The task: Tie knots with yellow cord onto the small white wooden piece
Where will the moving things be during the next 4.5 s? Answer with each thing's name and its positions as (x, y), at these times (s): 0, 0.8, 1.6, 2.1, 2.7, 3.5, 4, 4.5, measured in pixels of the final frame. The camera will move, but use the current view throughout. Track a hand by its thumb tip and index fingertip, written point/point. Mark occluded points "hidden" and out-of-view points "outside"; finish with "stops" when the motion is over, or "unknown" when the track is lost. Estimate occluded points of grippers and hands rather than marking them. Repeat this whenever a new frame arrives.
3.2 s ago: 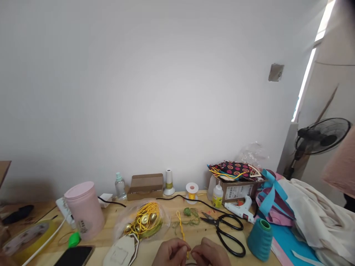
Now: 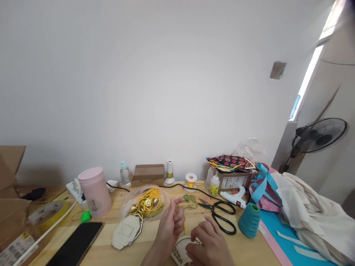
left hand: (175, 199)/(183, 202) (182, 212)/(196, 246) (173, 197)/(182, 204) (183, 210)/(201, 241) (170, 192)/(176, 188) (179, 201)/(190, 210) (190, 208)/(206, 245) (175, 182)/(183, 183)
right hand: (188, 245)/(191, 250) (185, 222)/(185, 229) (184, 241)/(189, 242) (184, 218)/(185, 218) (187, 222)/(187, 227) (187, 225)/(184, 224) (193, 215)/(193, 219) (194, 215)/(192, 220)

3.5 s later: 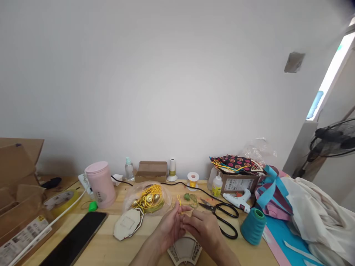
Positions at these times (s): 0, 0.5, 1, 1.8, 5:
left hand: (179, 199)/(190, 209) (189, 207)/(202, 246) (175, 180)/(183, 182) (193, 202)/(207, 235) unknown
right hand: (185, 224)/(182, 222) (192, 214)/(192, 218) (193, 214)/(191, 219) (198, 206)/(192, 201) (258, 231)/(256, 222)

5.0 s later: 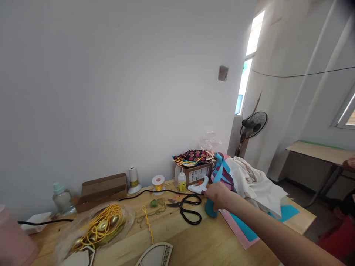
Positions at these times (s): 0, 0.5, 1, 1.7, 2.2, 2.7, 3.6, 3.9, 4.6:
teal thread strand: hidden hidden hidden hidden outside (137, 253) (133, 239) (136, 243) (130, 238)
right hand: (214, 210)/(211, 204) (198, 206)/(191, 197) (199, 237)/(195, 253) (154, 256)/(153, 262) (151, 224)/(151, 228) (154, 260)/outside (154, 261)/(154, 255) (150, 253)/(149, 262) (149, 262)/(141, 252)

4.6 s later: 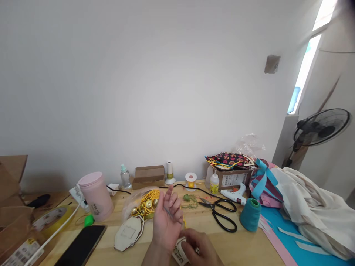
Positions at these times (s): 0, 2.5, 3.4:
teal thread strand: (172, 217) (174, 214) (188, 219)
left hand: (165, 192)/(172, 186) (166, 190)/(181, 190) (179, 191)/(198, 190)
right hand: (187, 244)/(180, 232) (190, 242)/(189, 247) unknown

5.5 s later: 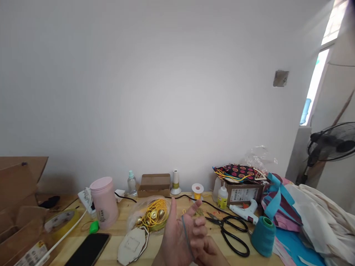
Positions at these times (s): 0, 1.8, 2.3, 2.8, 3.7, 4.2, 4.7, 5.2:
teal thread strand: (187, 237) (185, 246) (194, 264) (186, 244) (178, 234) (195, 265) (177, 248) (180, 240)
left hand: (180, 200)/(200, 202) (170, 216)/(189, 205) (185, 226)/(213, 233) (168, 215)/(191, 203) (172, 208)/(181, 198) (188, 220)/(223, 250) (164, 216)/(187, 210) (172, 210)/(194, 212)
right hand: (193, 240)/(185, 251) (208, 249)/(204, 248) unknown

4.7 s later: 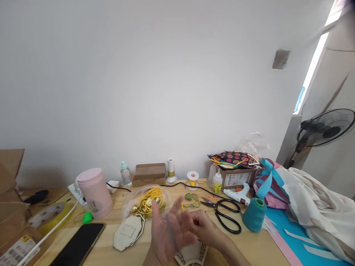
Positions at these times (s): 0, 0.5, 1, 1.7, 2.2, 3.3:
teal thread strand: (171, 233) (175, 224) (191, 250) (163, 217) (188, 239) (169, 219)
left hand: (158, 204)/(181, 197) (166, 198)/(188, 198) (185, 211)/(217, 248) (146, 201)/(161, 187) (181, 206)/(206, 218) (159, 199)/(168, 188)
right hand: (183, 224)/(183, 235) (185, 230)/(182, 231) (190, 221)/(191, 222) (182, 240)/(182, 245) (192, 224)/(190, 225) (186, 233)/(187, 239)

